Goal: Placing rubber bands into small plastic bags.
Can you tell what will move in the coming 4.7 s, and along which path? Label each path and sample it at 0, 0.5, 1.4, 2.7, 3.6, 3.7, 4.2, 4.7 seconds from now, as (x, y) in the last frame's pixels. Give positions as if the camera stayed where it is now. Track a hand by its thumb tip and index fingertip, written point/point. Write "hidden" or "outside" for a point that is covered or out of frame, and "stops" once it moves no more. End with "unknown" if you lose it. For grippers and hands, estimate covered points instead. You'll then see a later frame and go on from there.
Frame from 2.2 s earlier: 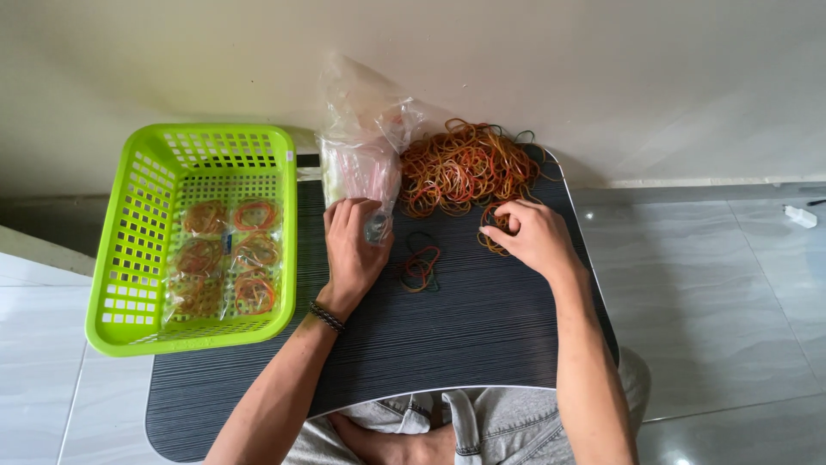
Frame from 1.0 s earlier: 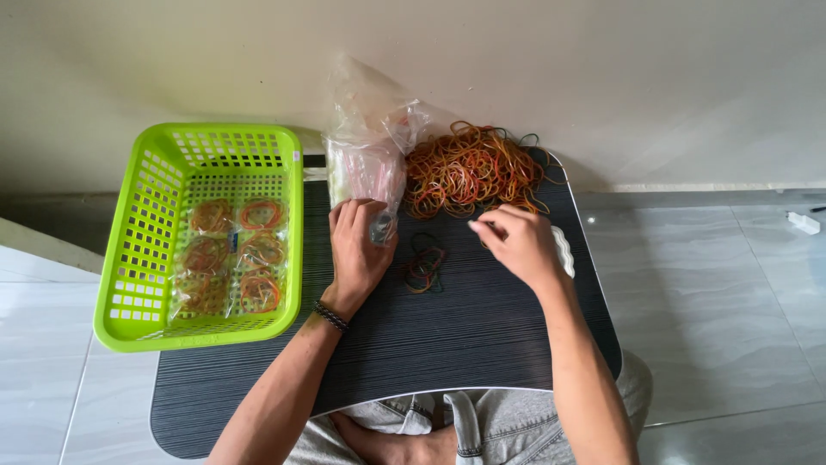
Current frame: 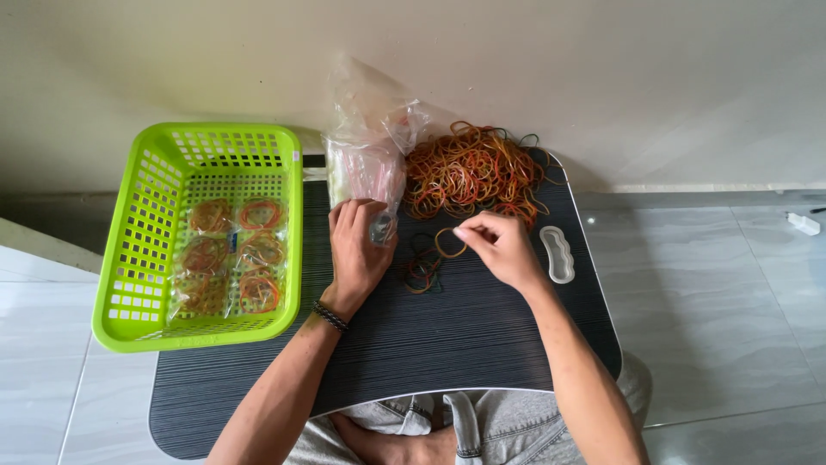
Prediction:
yellow rubber band: (449, 243) (428, 264) (428, 264) hidden hidden hidden hidden hidden
orange rubber band: hidden hidden (489, 219) (425, 266) hidden hidden hidden hidden
red rubber band: hidden hidden hidden (512, 222) (424, 271) stops
right hand: (460, 230)/(460, 229) (451, 233)/(455, 230) (500, 205)/(501, 207) (515, 212)/(518, 211) (423, 270)/(424, 267) (432, 257)/(433, 254) (523, 211)/(528, 207) (518, 216)/(520, 214)

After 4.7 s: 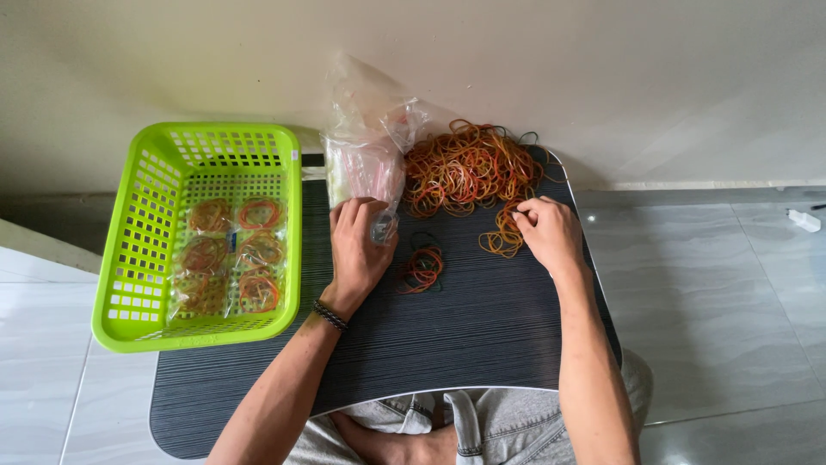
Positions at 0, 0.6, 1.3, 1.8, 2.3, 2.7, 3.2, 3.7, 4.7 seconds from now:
small clear plastic bag: (383, 227) (383, 227) (384, 228) (395, 244) (401, 248) (381, 232) (382, 231) (383, 233) (413, 266)
yellow rubber band: (515, 213) (520, 206) (515, 188) (390, 248) hidden hidden hidden hidden hidden
left hand: (391, 231)/(385, 204) (392, 231)/(385, 205) (391, 232)/(384, 204) (403, 246)/(400, 222) (408, 254)/(407, 227) (399, 226)/(384, 210) (397, 227)/(383, 210) (396, 227)/(383, 209) (412, 274)/(419, 249)
right hand: (517, 214)/(519, 212) (527, 197)/(530, 196) (513, 206)/(513, 184) (413, 279)/(400, 243) (407, 288)/(405, 254) (431, 244)/(430, 225) (430, 259)/(422, 245) (427, 255)/(427, 249) (399, 303)/(413, 277)

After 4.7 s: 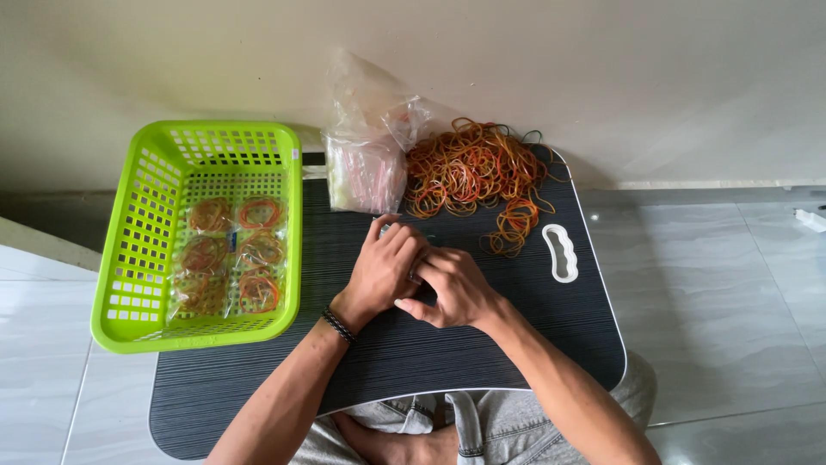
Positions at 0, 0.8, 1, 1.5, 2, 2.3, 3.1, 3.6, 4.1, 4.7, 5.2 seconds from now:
small clear plastic bag: (416, 265) (384, 232) (386, 231) (385, 232) (409, 262) (412, 264) (412, 263) (392, 236) (392, 234) (399, 237) (413, 266)
yellow rubber band: hidden hidden hidden hidden hidden hidden hidden hidden (429, 254) (427, 236) hidden
left hand: (415, 273)/(422, 247) (401, 226)/(387, 210) (401, 226)/(388, 211) (397, 229)/(387, 212) (418, 266)/(419, 233) (422, 269)/(423, 239) (424, 269)/(424, 236) (402, 236)/(395, 211) (400, 236)/(393, 211) (408, 238)/(400, 211) (424, 270)/(426, 241)
right hand: (401, 302)/(415, 275) (430, 245)/(433, 220) (430, 252)/(433, 234) (432, 243)/(431, 235) (406, 288)/(408, 257) (404, 291)/(412, 270) (407, 289)/(411, 275) (446, 236)/(445, 221) (436, 246)/(437, 244) (439, 246)/(443, 241) (406, 289)/(414, 274)

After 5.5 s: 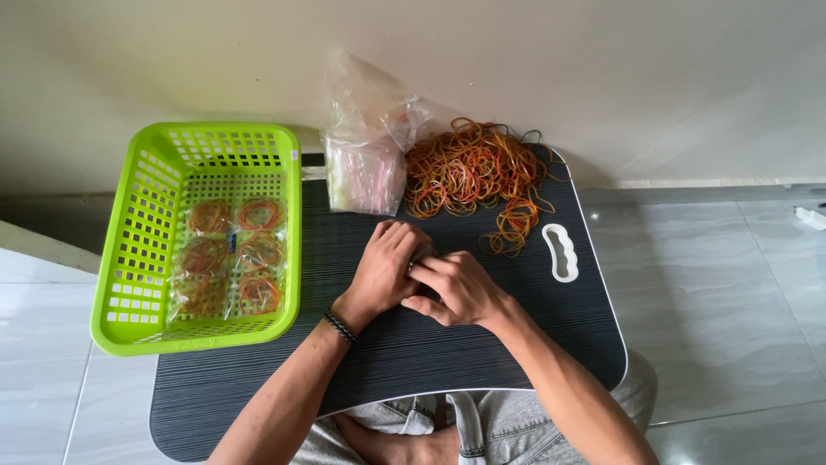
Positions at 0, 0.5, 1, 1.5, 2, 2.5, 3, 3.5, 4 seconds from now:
small clear plastic bag: (414, 262) (380, 232) (380, 234) (381, 232) (380, 232) (381, 233) (382, 232) (389, 235) hidden
red rubber band: hidden hidden hidden hidden hidden (425, 258) (426, 240) (421, 231) hidden
left hand: (420, 270)/(426, 244) (403, 226)/(382, 208) (401, 227)/(385, 211) (398, 228)/(385, 211) (397, 228)/(384, 213) (397, 228)/(384, 213) (398, 229)/(385, 212) (401, 236)/(390, 212) (419, 271)/(423, 246)
right hand: (404, 302)/(415, 283) (433, 246)/(435, 222) (434, 245)/(435, 241) (436, 249)/(437, 244) (437, 249)/(435, 246) (430, 254)/(434, 240) (440, 237)/(436, 232) (446, 241)/(437, 235) (400, 297)/(411, 277)

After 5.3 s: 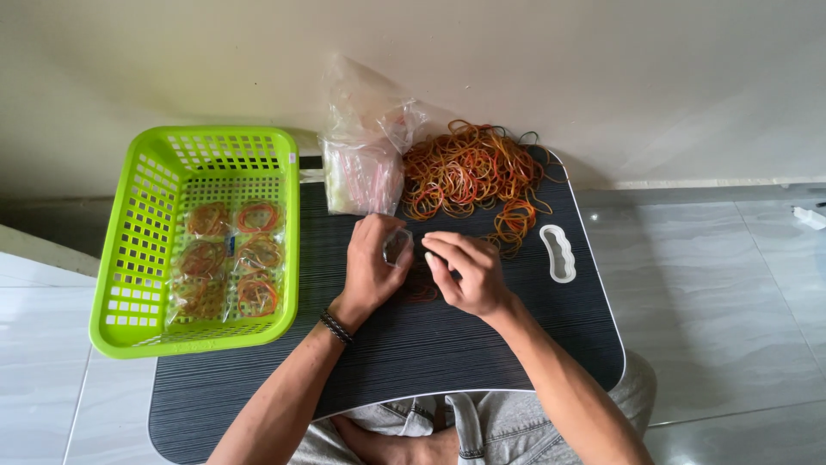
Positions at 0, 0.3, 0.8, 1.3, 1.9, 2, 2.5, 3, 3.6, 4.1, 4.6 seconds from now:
small clear plastic bag: (398, 245) (380, 236) (381, 237) (387, 240) (409, 267) (408, 264) (401, 248) (408, 267) (404, 262) (391, 239) (384, 236)
green rubber band: hidden (425, 246) (432, 238) (430, 229) (425, 238) (424, 239) (419, 247) hidden hidden hidden hidden
left hand: (408, 243)/(402, 224) (393, 235)/(382, 219) (392, 237)/(383, 219) (398, 237)/(389, 217) (419, 268)/(419, 246) (422, 278)/(424, 252) (411, 252)/(405, 230) (423, 274)/(421, 243) (418, 266)/(416, 238) (401, 243)/(394, 220) (397, 236)/(387, 219)
right hand: (430, 259)/(424, 244) (436, 243)/(436, 229) (442, 239)/(445, 235) (446, 243)/(438, 231) (402, 284)/(409, 271) (397, 294)/(416, 283) (432, 274)/(423, 254) (409, 285)/(410, 267) (411, 278)/(407, 253) (429, 256)/(425, 243) (426, 265)/(425, 259)

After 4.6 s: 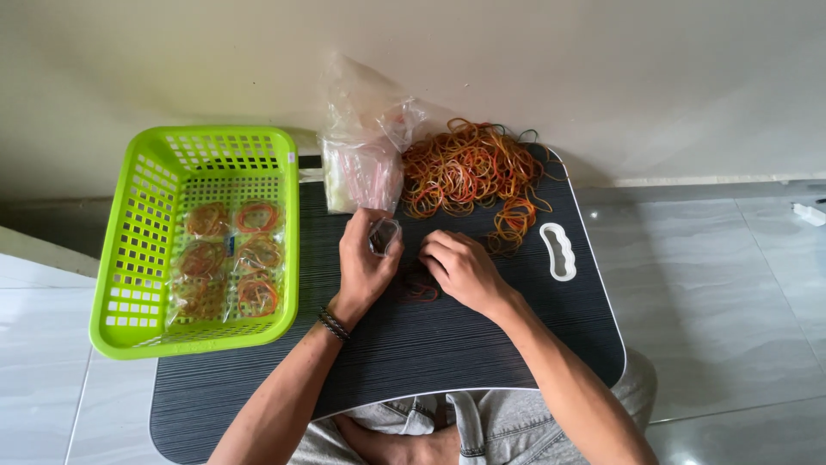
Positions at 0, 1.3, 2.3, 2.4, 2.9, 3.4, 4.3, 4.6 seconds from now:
small clear plastic bag: (383, 235) hidden (403, 262) (408, 267) (385, 236) (383, 233) stops
left hand: (396, 235)/(386, 218) (423, 280)/(429, 251) (414, 262)/(413, 233) (422, 270)/(421, 242) (398, 235)/(387, 214) stops
right hand: (425, 264)/(424, 258) (397, 301)/(422, 289) (410, 275)/(408, 253) (405, 281)/(411, 268) (422, 256)/(417, 238) (417, 268)/(416, 262) (413, 277)/(415, 270) (419, 261)/(423, 257)

